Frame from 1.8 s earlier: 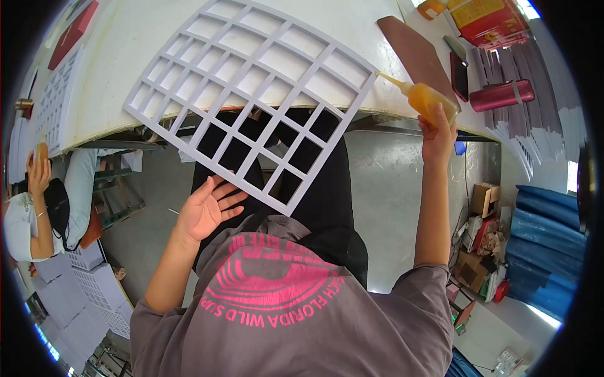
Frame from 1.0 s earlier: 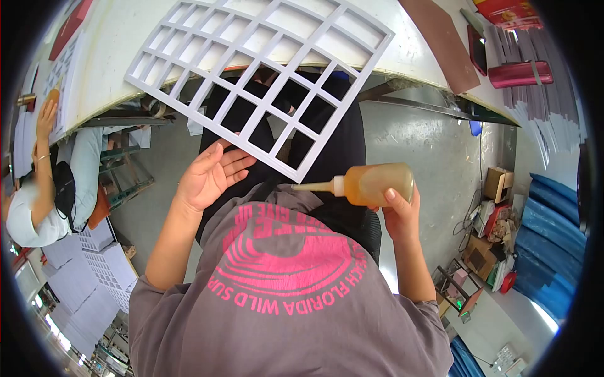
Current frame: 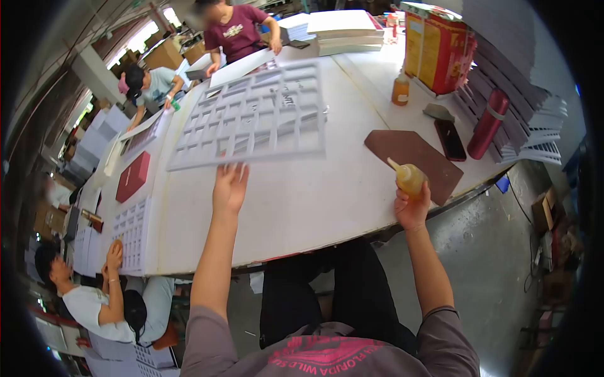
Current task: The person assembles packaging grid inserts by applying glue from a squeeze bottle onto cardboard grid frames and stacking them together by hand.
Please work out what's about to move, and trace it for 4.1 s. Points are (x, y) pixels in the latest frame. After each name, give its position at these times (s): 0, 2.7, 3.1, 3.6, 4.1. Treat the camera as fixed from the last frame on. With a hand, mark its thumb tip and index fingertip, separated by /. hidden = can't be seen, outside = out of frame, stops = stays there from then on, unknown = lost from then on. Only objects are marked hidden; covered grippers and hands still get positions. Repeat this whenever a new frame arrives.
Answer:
white cardboard grid frame: (253, 115) (265, 110) stops
squeeze bottle of yellow glue: (409, 179) (394, 179) stops
right hand: (426, 181)/(407, 173) (385, 246)/(368, 270) unknown

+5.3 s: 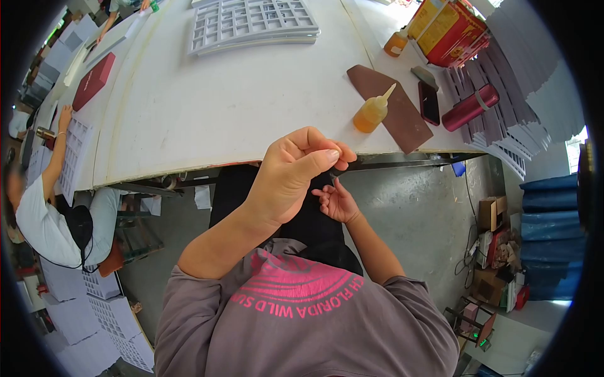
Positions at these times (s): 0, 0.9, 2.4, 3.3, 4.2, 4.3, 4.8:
stack of white cardboard grid frames: hidden hidden hidden hidden (211, 62) (212, 57) (225, 80)
left hand: (333, 154)/(333, 154) (325, 156)/(330, 156) (273, 134)/(273, 119) (276, 132)/(270, 116) (105, 146)/(106, 128) (117, 146)/(115, 127) (151, 151)/(143, 131)

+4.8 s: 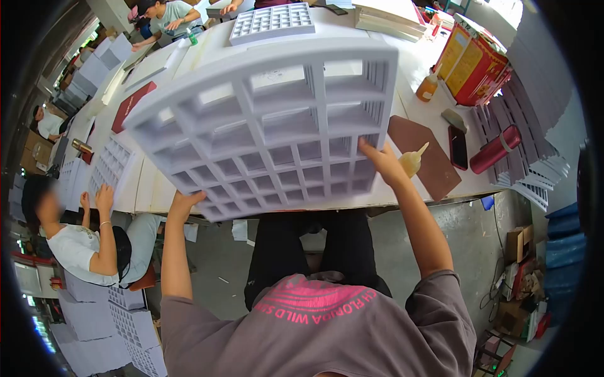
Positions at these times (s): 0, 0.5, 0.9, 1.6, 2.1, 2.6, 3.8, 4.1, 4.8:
squeeze bottle of yellow glue: (410, 163) (410, 163) (410, 163) (407, 162) (458, 203) (364, 180) (338, 173) (339, 177) (346, 188)
stack of white cardboard grid frames: (272, 132) (277, 179) (283, 180) (284, 170) (298, 167) (305, 172) stops
left hand: (202, 194)/(193, 174) (181, 228)/(183, 213) (183, 218)/(195, 207) (209, 209)/(210, 201) (240, 227)/(235, 221) (279, 270)/(277, 261) (288, 269)/(283, 268) (263, 248)/(268, 249) (257, 221)/(223, 202)
right hand: (360, 141)/(357, 134) (375, 170)/(364, 176) (380, 168)/(366, 174) (417, 161)/(398, 156) (469, 203)/(445, 181) (393, 181)/(369, 168) (370, 173)/(340, 167) (369, 177)/(341, 170) (375, 189)/(345, 174)

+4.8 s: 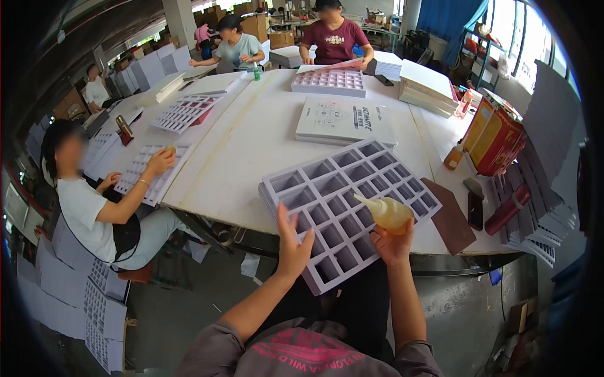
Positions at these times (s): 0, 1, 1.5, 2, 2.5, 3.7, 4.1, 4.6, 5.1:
squeeze bottle of yellow glue: (390, 214) (414, 177) (384, 164) (385, 167) (372, 191) (426, 191) (421, 189) (381, 234) (331, 276)
white cardboard grid frame: (347, 205) (349, 244) (349, 247) (346, 248) (342, 248) (336, 235) (336, 234) (331, 236) (329, 235)
left hand: (306, 231)/(279, 205) (323, 309)/(334, 307) (322, 314)/(334, 312) (323, 314)/(335, 311) (323, 314)/(335, 308) (285, 278)/(301, 283) (306, 303)/(315, 300) (308, 303)/(317, 299) (306, 302)/(314, 295)
right hand: (412, 218)/(388, 205) (413, 178)/(425, 171) (382, 161)/(396, 160) (386, 163)/(396, 165) (375, 186)/(380, 188) (429, 187)/(430, 189) (423, 185)/(426, 189) (384, 231)/(389, 228) (342, 273)/(347, 261)

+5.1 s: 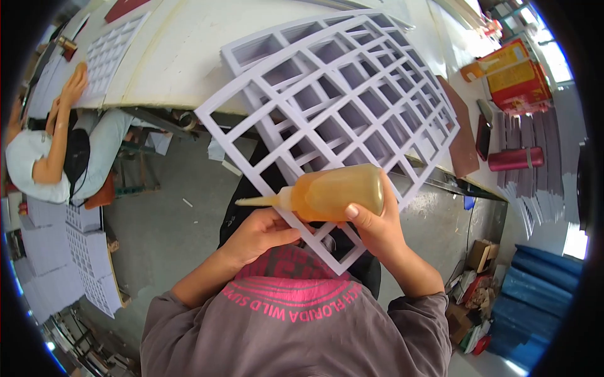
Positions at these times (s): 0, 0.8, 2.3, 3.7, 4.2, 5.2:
squeeze bottle of yellow glue: (334, 194) (476, 138) (483, 171) (423, 142) (312, 25) (346, 85)
white cardboard grid frame: (330, 123) (340, 105) (341, 102) (316, 127) (310, 125) (300, 125)
left hand: (294, 229)/(305, 215) (270, 208)/(285, 198) (252, 201)/(261, 175) (206, 185)/(232, 156) (202, 186)/(218, 162) (184, 163)/(199, 145)
right hand: (358, 199)/(360, 172) (486, 140)/(483, 143) (493, 176)/(490, 177) (453, 162)/(435, 123) (319, 17)/(330, 21) (368, 77)/(354, 78)

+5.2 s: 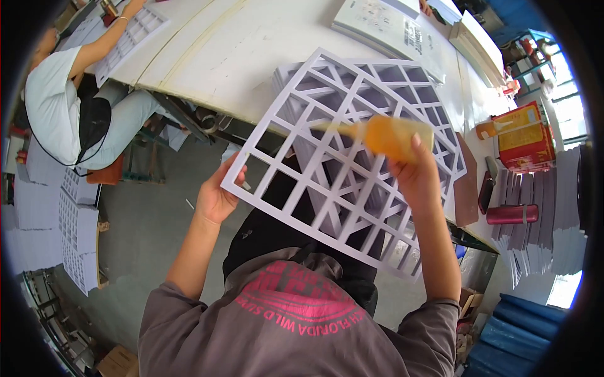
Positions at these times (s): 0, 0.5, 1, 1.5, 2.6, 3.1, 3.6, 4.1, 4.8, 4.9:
squeeze bottle of yellow glue: (394, 138) (417, 107) (373, 199) (446, 148) (391, 238) (470, 170) (433, 235) (465, 231) (461, 238) (451, 250)
left hand: (222, 169)/(239, 155) (254, 215)/(265, 194) (255, 212)/(267, 194) (240, 184)/(247, 169) (274, 212)/(281, 192) (266, 196)/(271, 172) (276, 204)/(283, 180) (262, 181)/(267, 159) stops
right hand: (416, 136)/(400, 132) (430, 105)/(421, 107) (388, 201)/(382, 188) (459, 151)/(451, 146) (411, 242)/(406, 220) (480, 172)/(474, 171) (445, 240)/(442, 228) (479, 239)/(471, 229) (472, 241)/(467, 234) (462, 254)/(457, 245)

